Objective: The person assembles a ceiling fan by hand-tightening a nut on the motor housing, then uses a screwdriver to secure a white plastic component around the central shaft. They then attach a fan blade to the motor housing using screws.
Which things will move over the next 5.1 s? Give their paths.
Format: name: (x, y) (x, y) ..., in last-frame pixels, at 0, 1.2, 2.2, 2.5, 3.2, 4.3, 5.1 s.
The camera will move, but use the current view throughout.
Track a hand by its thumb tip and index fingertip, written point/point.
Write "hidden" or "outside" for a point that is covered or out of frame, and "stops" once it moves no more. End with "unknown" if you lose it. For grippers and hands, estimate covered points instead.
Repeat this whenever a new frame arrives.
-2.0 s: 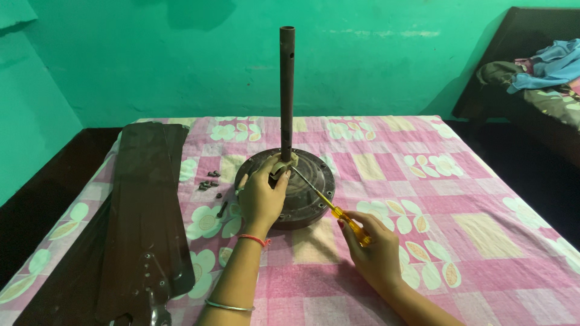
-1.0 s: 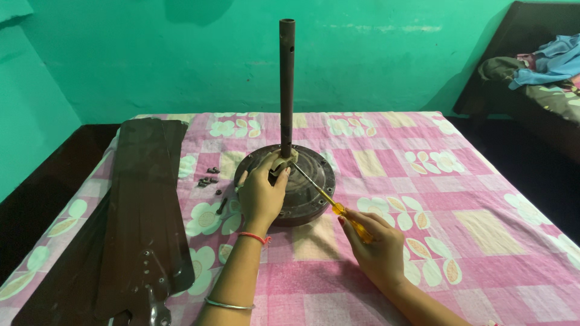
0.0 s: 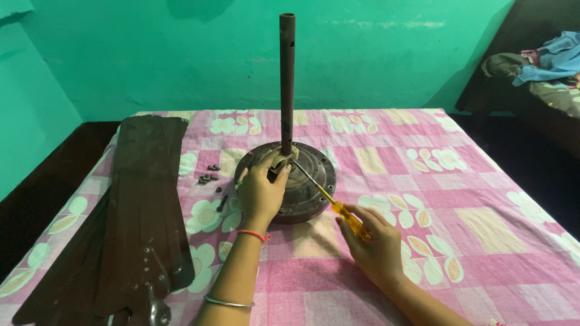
yellow-handled screwdriver: (337, 207) (337, 207) (339, 205) (336, 207) (336, 211) (372, 215) (371, 227)
left hand: (289, 167)/(283, 149) (288, 167)/(283, 151) (289, 168)/(284, 151) (288, 166)/(282, 150) (287, 168)/(284, 150) (287, 169)/(283, 152) (275, 167)/(264, 151)
right hand: (341, 221)/(347, 205) (342, 223)/(342, 205) (343, 220)/(344, 201) (340, 223)/(341, 203) (341, 224)/(341, 208) (374, 223)/(362, 208) (371, 206)/(363, 195)

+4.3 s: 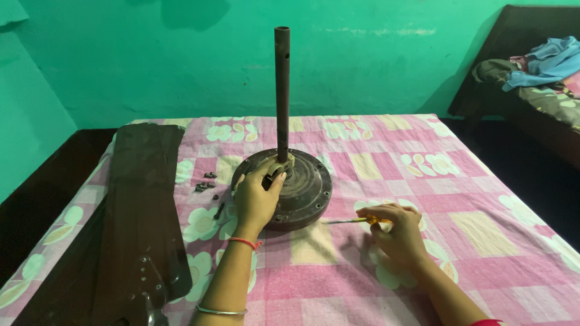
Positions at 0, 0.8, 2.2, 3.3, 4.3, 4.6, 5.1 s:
long dark bolt: (218, 211) (218, 211) (218, 211) hidden (206, 203) (199, 199) (218, 177)
left hand: (284, 175)/(281, 158) (273, 173)/(262, 157) (237, 189)/(232, 183) (206, 186)/(203, 175) (205, 210)/(200, 207) (199, 201)/(199, 197) (221, 174)/(216, 168)
right hand: (371, 227)/(359, 213) (368, 211)/(360, 200) (327, 177)/(319, 175) (312, 173)/(335, 148) (219, 195)/(217, 194) (209, 198)/(204, 195) (285, 165)/(287, 152)

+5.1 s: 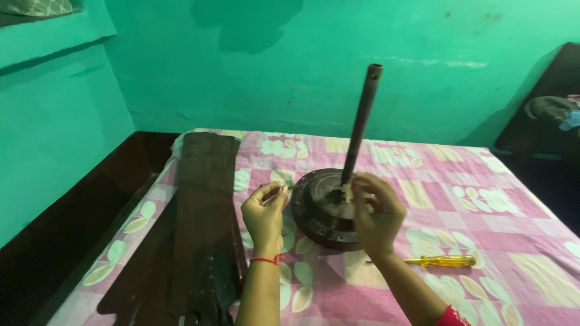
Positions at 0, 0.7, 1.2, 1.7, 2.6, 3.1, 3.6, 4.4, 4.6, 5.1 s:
long dark bolt: (284, 189) (316, 196) (319, 172) (325, 167) (339, 167) (339, 167) (337, 167) (343, 168) stops
small metal nut: hidden (374, 183) (372, 175) (358, 163) (356, 168) (356, 167) (357, 167) (360, 167) (363, 169) (357, 167)
left hand: (285, 187)/(280, 181) (316, 198)/(311, 193) (320, 173)/(314, 169) (324, 170)/(320, 165) (335, 169)/(334, 167) (336, 169)/(334, 166) (333, 169)/(331, 165) (339, 173)/(337, 168) stops
right hand: (354, 186)/(357, 173) (374, 186)/(375, 182) (372, 178)/(373, 172) (359, 168)/(359, 162) (357, 174)/(355, 165) (357, 172)/(353, 165) (357, 171)/(353, 167) (364, 172)/(361, 164) stops

